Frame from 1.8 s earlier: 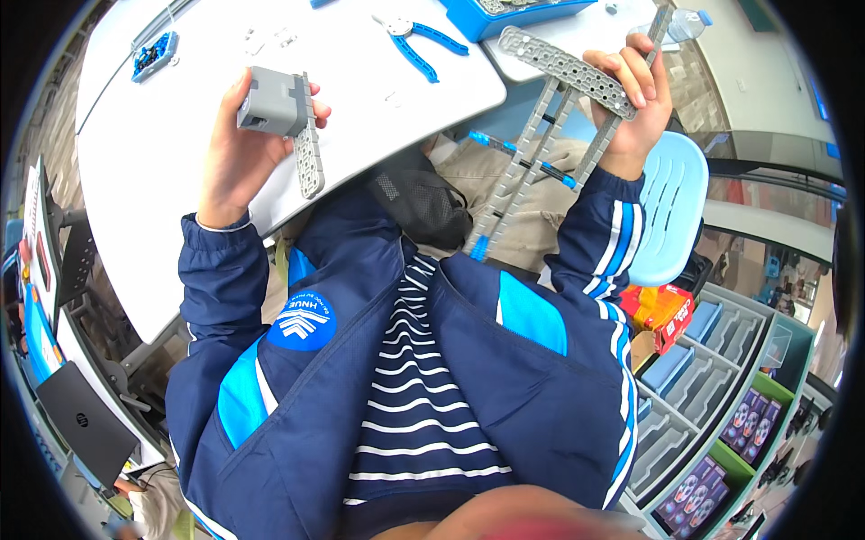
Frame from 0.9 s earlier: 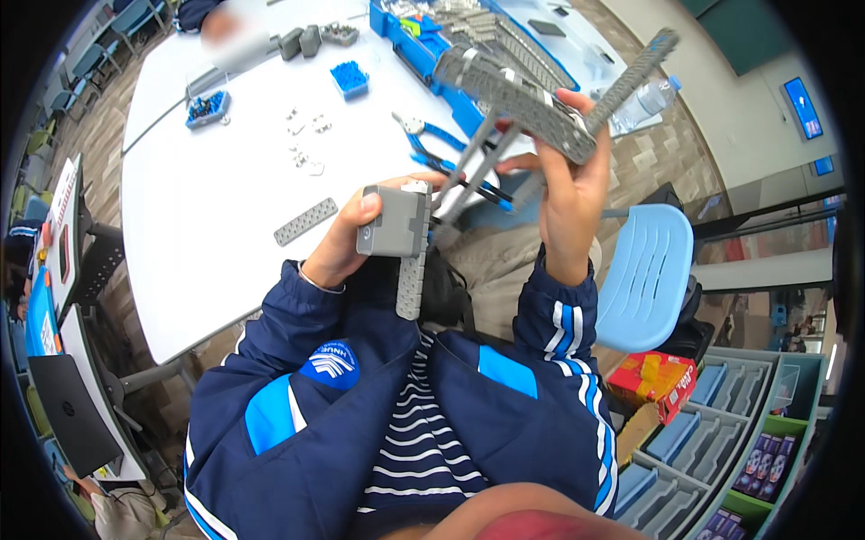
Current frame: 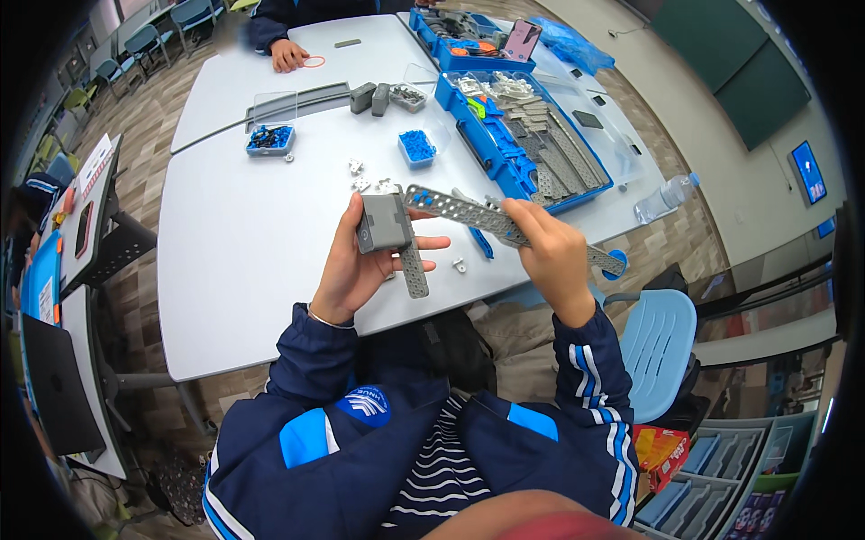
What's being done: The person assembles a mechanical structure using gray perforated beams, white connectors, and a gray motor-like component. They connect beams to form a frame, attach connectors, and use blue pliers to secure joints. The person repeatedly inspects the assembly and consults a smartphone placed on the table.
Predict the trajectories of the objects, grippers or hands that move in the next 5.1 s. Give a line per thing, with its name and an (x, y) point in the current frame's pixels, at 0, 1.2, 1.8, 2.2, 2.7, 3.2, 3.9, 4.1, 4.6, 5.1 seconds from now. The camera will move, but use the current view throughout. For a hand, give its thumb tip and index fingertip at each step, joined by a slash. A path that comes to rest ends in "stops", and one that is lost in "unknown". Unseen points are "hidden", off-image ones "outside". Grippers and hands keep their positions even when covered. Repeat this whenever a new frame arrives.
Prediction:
gray motor with short perforated beam: (385, 223) (425, 232) (423, 231) (417, 236) (412, 249) (373, 250) (354, 245) (353, 241) stops
gray perforated beam frame assembly: (495, 221) (511, 211) (515, 218) (497, 230) (489, 248) (468, 242) (447, 223) (450, 234) (454, 231) (456, 216)
left hand: (347, 190)/(416, 197) (393, 236)/(406, 204) (436, 252)/(433, 217) (424, 247)/(435, 223) (426, 258)/(423, 216) (386, 276)/(379, 207) (375, 256)/(352, 216) (376, 254)/(354, 211) (379, 241)/(367, 205) (374, 240)/(367, 209)
right hand: (531, 234)/(508, 203) (550, 238)/(535, 201) (545, 240)/(529, 204) (527, 244)/(509, 214) (510, 259)/(496, 226) (484, 271)/(484, 222) (462, 259)/(468, 186) (461, 276)/(470, 201) (466, 259)/(472, 213) (483, 237)/(486, 212)

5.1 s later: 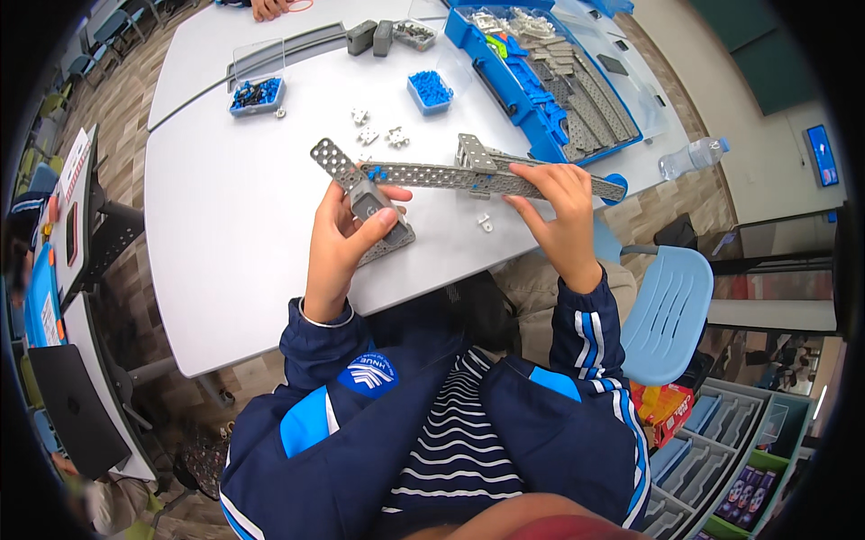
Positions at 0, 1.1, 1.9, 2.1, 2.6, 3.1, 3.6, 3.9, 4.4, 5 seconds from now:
gray motor with short perforated beam: (370, 205) (339, 215) (341, 209) (341, 210) (343, 219) (344, 222) (340, 216) (335, 218) (341, 213) (326, 211)
gray perforated beam frame assembly: (482, 175) (462, 156) (454, 156) (453, 156) (461, 165) (457, 169) (457, 160) (461, 158) (478, 174) (485, 174)
left hand: (392, 211)/(378, 172) (348, 216)/(330, 169) (347, 205)/(335, 160) (346, 208)/(337, 164) (354, 224)/(337, 171) (353, 225)/(334, 174) (350, 222)/(337, 166) (352, 227)/(341, 165) (359, 225)/(348, 169) (321, 211)/(341, 170)
right hand: (513, 199)/(518, 172) (499, 181)/(502, 141) (535, 170)/(540, 141) (535, 171)/(538, 142) (515, 175)/(515, 133) (514, 175)/(513, 133) (509, 171)/(517, 121) (510, 168)/(507, 134) (514, 191)/(514, 158) (527, 201)/(526, 161)

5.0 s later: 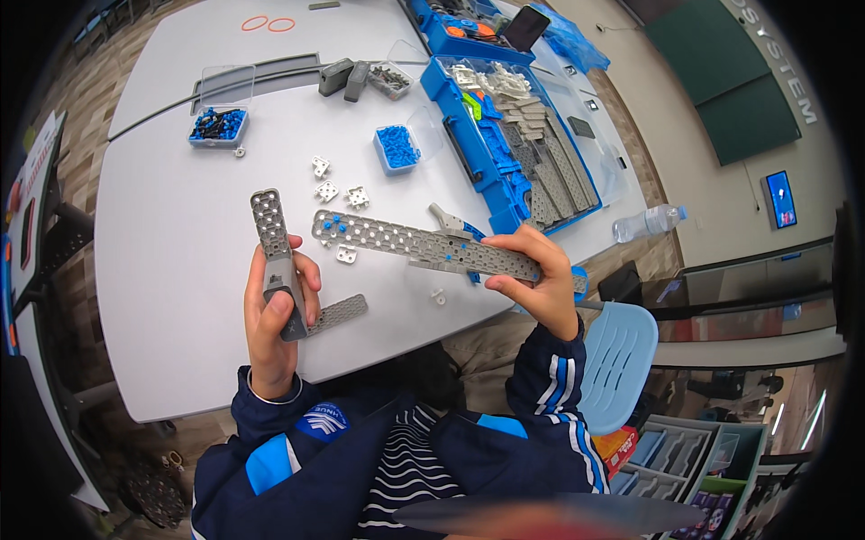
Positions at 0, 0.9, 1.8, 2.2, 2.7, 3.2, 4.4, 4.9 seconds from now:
gray motor with short perforated beam: (283, 288) (362, 241) (417, 284) (413, 286) (413, 309) (424, 319) (436, 406) (442, 430)
gray perforated beam frame assembly: (446, 252) (529, 288) (556, 291) (542, 284) (545, 293) (568, 311) (557, 365) (549, 391)
left hand: (279, 296)/(298, 237) (322, 228)/(379, 189) (409, 239)/(457, 230) (397, 229)/(442, 245) (401, 257)/(443, 256) (400, 272)/(442, 252) (443, 411)/(462, 354) (425, 421)/(447, 373)
right hand: (485, 283)/(489, 242) (558, 336)/(582, 301) (579, 279)/(551, 290) (560, 265)/(544, 283) (559, 276)/(542, 287) (576, 294)/(553, 314) (580, 329)/(567, 316) (585, 353)/(578, 334)

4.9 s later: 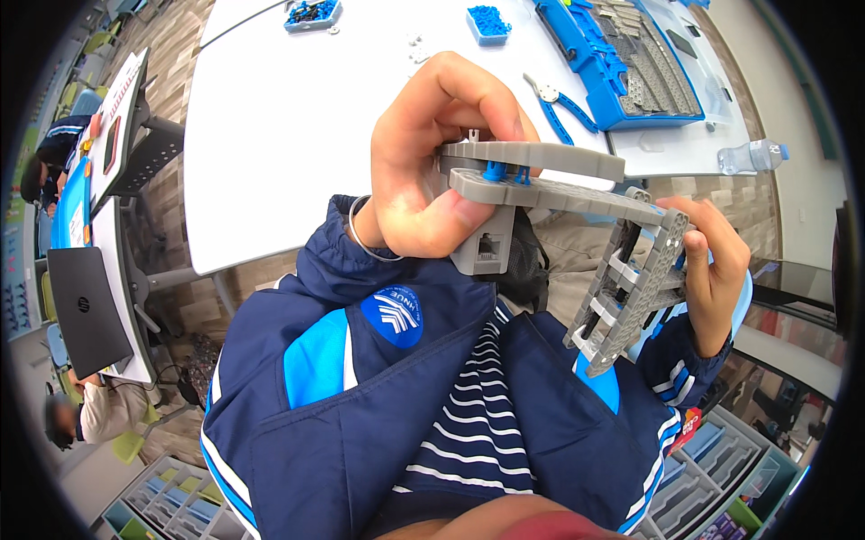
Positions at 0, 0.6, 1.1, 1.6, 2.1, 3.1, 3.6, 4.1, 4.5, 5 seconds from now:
gray motor with short perforated beam: (487, 219) (478, 221) (481, 205) (465, 227) (522, 243) (524, 248) (501, 247) (504, 241) (473, 234) (479, 234)
gray perforated beam frame assembly: (635, 270) (631, 278) (603, 255) (499, 285) (525, 313) (515, 282) (514, 294) (526, 296) stops
left hand: (468, 205)/(496, 128) (471, 199)/(484, 137) (482, 180)/(490, 134) (504, 193)/(492, 194) (542, 361)/(596, 170) (565, 205)/(580, 180) (537, 287)/(548, 207) (554, 261)/(560, 220) (504, 260)/(504, 203) (515, 259)/(508, 202)
right hand: (680, 222)/(673, 206) (683, 230)/(670, 218) (646, 216)/(628, 202) (517, 236)/(501, 244) (573, 278)/(503, 253) (541, 213)/(551, 185) (506, 248)/(537, 214) (520, 235)/(559, 201) (508, 243)/(545, 217) (511, 242)/(546, 218)

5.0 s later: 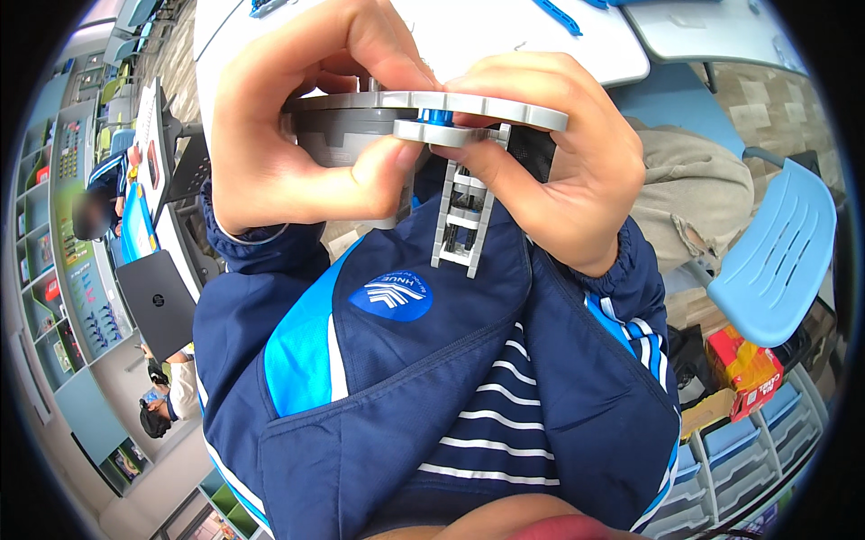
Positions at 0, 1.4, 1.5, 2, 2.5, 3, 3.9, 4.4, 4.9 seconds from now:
gray motor with short perforated beam: (349, 140) (318, 16) (317, 12) outside (323, 2) (328, 3) (324, 19) (322, 14) (315, 11)
gray perforated beam frame assembly: (468, 202) (484, 60) (482, 50) outside outside outside outside outside outside
left hand: (411, 158)/(396, 90) outside outside outside outside outside (310, 11)/(321, 3) (305, 5)/outside (294, 0)/outside
right hand: (457, 141)/(465, 93) (570, 169)/(525, 37) (592, 174)/(535, 31) outside outside outside unknown

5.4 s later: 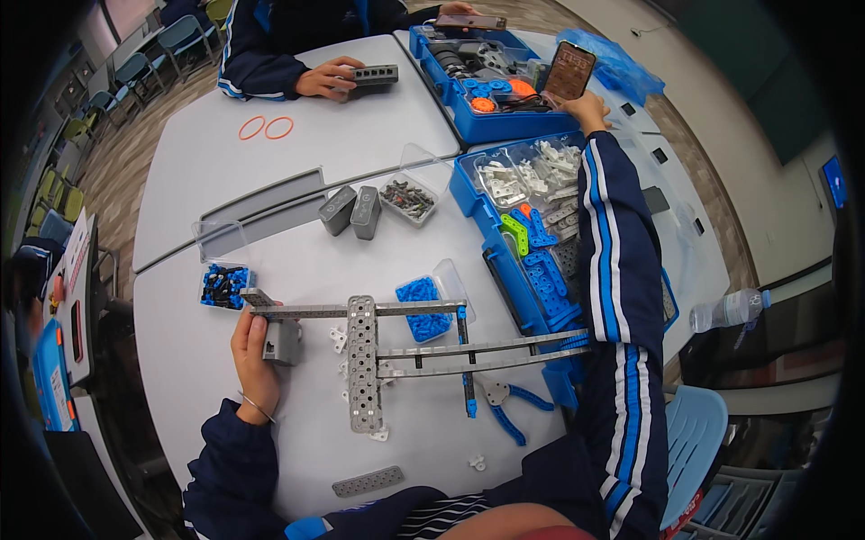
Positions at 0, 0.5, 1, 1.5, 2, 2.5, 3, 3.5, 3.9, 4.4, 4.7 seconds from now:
gray motor with short perforated beam: (281, 339) (279, 341) (280, 341) (278, 342) (278, 341) (278, 342) (278, 340) (279, 341) (278, 317) (279, 318) (271, 321)
gray perforated beam frame assembly: (395, 355) (393, 357) (392, 359) (390, 359) (391, 359) (390, 360) (392, 361) (397, 362) (405, 320) (407, 316) (391, 334)
left hand: (259, 317)/(275, 304) (257, 318)/(272, 304) (255, 319)/(274, 308) (253, 319)/(272, 307) (253, 320)/(274, 309) (251, 319)/(270, 308) (253, 319)/(272, 309) (253, 318)/(273, 306) (257, 291)/(276, 280) (259, 288)/(278, 277) (246, 295)/(262, 282)
right hand: (554, 106)/(575, 97) (577, 77)/(578, 94) (564, 83)/(571, 77) (569, 80)/(582, 62) (571, 80)/(581, 65) (571, 79)/(578, 64) (570, 80)/(574, 65) (582, 78)/(600, 57) (585, 76)/(596, 69) (579, 76)/(593, 70) (571, 80)/(586, 72)

